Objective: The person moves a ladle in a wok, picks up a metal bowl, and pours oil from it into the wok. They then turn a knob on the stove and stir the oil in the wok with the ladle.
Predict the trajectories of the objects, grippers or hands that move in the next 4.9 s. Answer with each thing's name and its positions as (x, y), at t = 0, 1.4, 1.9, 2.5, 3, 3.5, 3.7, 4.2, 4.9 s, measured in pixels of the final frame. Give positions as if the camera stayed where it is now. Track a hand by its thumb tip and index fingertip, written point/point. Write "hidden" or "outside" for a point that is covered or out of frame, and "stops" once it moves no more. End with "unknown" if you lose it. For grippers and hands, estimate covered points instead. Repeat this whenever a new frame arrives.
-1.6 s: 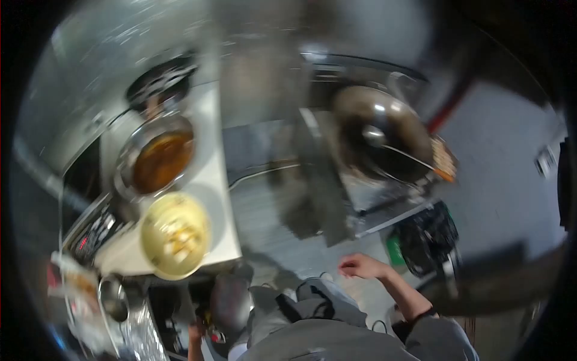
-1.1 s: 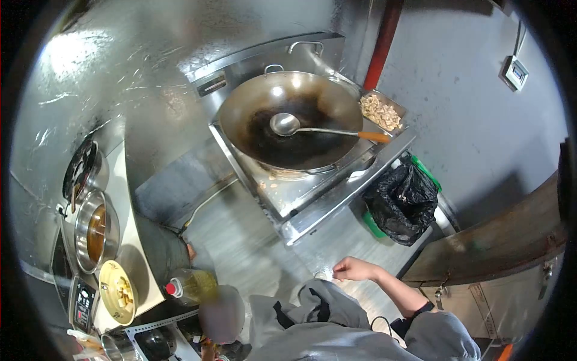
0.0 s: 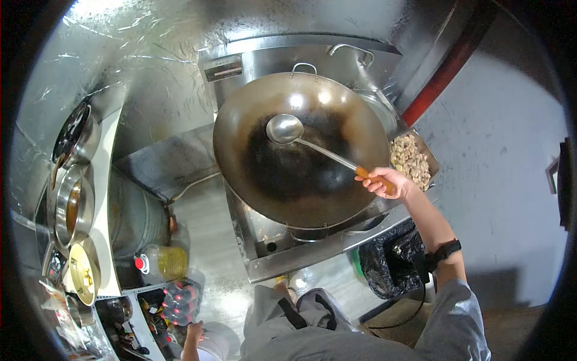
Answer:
steel ladle with wooden handle: (329, 154) (360, 172) (347, 166) (347, 182) (280, 323) outside stops
left hand: (201, 322)/(201, 328) (246, 344)/(250, 351) outside outside outside outside outside outside outside
right hand: (373, 173)/(361, 179) (422, 206)/(412, 190) (396, 202)/(389, 188) (398, 212)/(394, 200) (284, 320)/(303, 324) (208, 360)/outside outside outside outside

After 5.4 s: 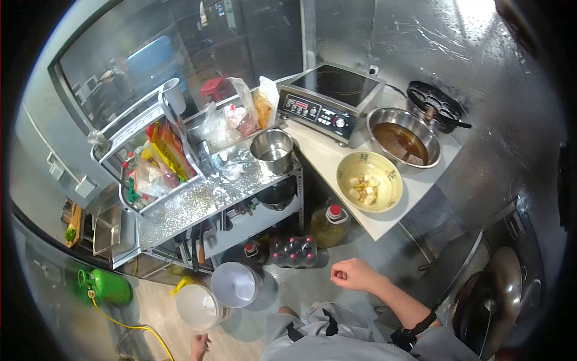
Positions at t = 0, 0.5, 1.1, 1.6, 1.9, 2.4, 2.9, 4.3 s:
small deep steel bowl: (272, 151) (272, 151) (272, 151) (272, 151) (263, 157) (259, 159) (248, 151) (251, 152)
left hand: (208, 335)/(209, 341) (205, 200)/(205, 203) (195, 192)/(194, 191) (216, 188)/(215, 185) (228, 174)/(231, 162) (220, 189)/(220, 178) (196, 194)/(195, 181) (222, 163)/(223, 160)
right hand: (334, 280)/(336, 277) (266, 163)/(270, 163) (266, 126)/(272, 127) (284, 144)/(288, 145) (278, 151)/(282, 151) (279, 151)/(284, 153) (267, 145)/(272, 148) (260, 113)/(269, 116)

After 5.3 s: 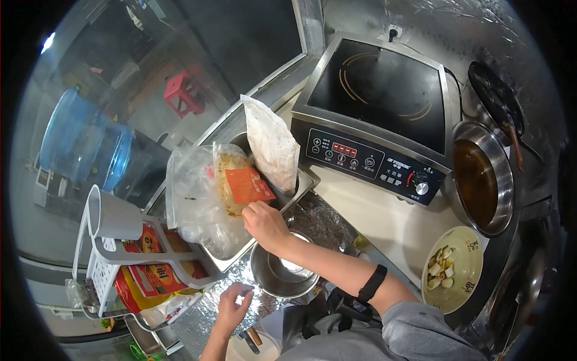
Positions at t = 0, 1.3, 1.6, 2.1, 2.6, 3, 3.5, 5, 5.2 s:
white plastic pouch: (272, 147) (230, 176) (234, 189) (264, 148) (253, 146) (276, 133) stops
clear plastic bag with red contents: (194, 190) (194, 190) (194, 190) (194, 190) (194, 190) (194, 190) (200, 200) (218, 190) (218, 190)
left hand: (252, 294)/(251, 290) (238, 269)/(237, 264) (193, 236)/(205, 234) (206, 249)/(216, 248) (205, 291)/(212, 289) (214, 295)/(218, 291) (212, 287)/(208, 280) (208, 311)/(203, 305) (213, 319)/(211, 316)
right hand: (249, 219)/(250, 215) (228, 205)/(225, 201) (228, 229)/(226, 226) (261, 144)/(269, 146) (263, 161)/(270, 158) (278, 226)/(291, 215) (207, 194)/(209, 182) (296, 209)/(303, 204) (277, 214)/(289, 207)

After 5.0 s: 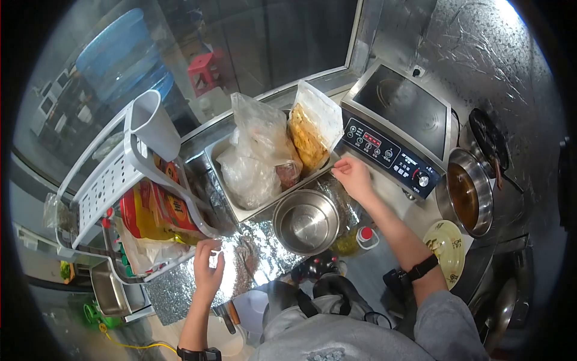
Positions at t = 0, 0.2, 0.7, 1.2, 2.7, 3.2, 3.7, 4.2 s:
plastic pouch of yellow-orange seasoning: (307, 140) (307, 140) (306, 127) (312, 120) (296, 146) stops
white plastic pouch: (323, 116) (323, 116) (323, 116) (323, 116) (316, 125) stops
left hand: (221, 254)/(221, 245) (223, 266)/(223, 261) (222, 278)/(222, 275) (227, 273)/(227, 270) (231, 278)/(231, 277) (247, 280)/(247, 279) (249, 279)/(249, 279) (250, 281)/(250, 284)
right hand: (333, 170)/(338, 169) (315, 173)/(323, 171) (320, 133)/(324, 135) (329, 122)/(332, 126) (323, 163)/(328, 158) (338, 185)/(342, 185) (335, 219)/(337, 219) (340, 272)/(345, 274)

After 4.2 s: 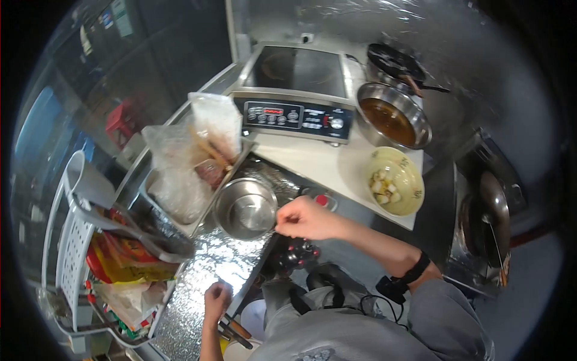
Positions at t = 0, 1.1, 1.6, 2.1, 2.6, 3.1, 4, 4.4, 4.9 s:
left hand: (227, 287)/(229, 290) (290, 306)/(285, 302) unknown
right hand: (282, 230)/(289, 231) (430, 281)/(435, 280) (463, 305)/(464, 307) (468, 339)/(466, 342) (483, 343)/(480, 347) (507, 302)/(512, 299) (516, 277)/(517, 275) (511, 265)/(512, 264) (514, 275)/(514, 275)

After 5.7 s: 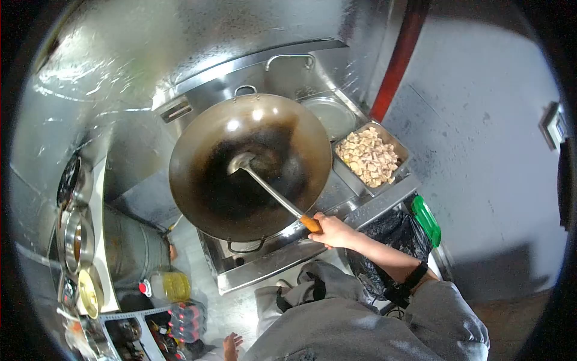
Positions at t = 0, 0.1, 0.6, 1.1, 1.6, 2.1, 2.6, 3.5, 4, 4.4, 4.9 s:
left hand: (232, 331)/(235, 332) (230, 331)/(234, 332) (221, 316)/(223, 317) (224, 333)/(225, 332) (235, 324)/(235, 326) (257, 308)/(261, 315) (317, 291)/(318, 299) (360, 249)/(359, 258) (356, 256)/(356, 265) (355, 259)/(354, 268) (355, 277)/(358, 282)
right hand: (312, 235)/(318, 224) (314, 239)/(320, 225) (321, 248)/(332, 232) (357, 248)/(363, 242) (407, 248)/(410, 252) (408, 220)/(409, 223) (397, 181)/(402, 175) (396, 178)/(399, 172) (405, 181)/(408, 177) (390, 180)/(394, 180) (403, 173)/(392, 170)

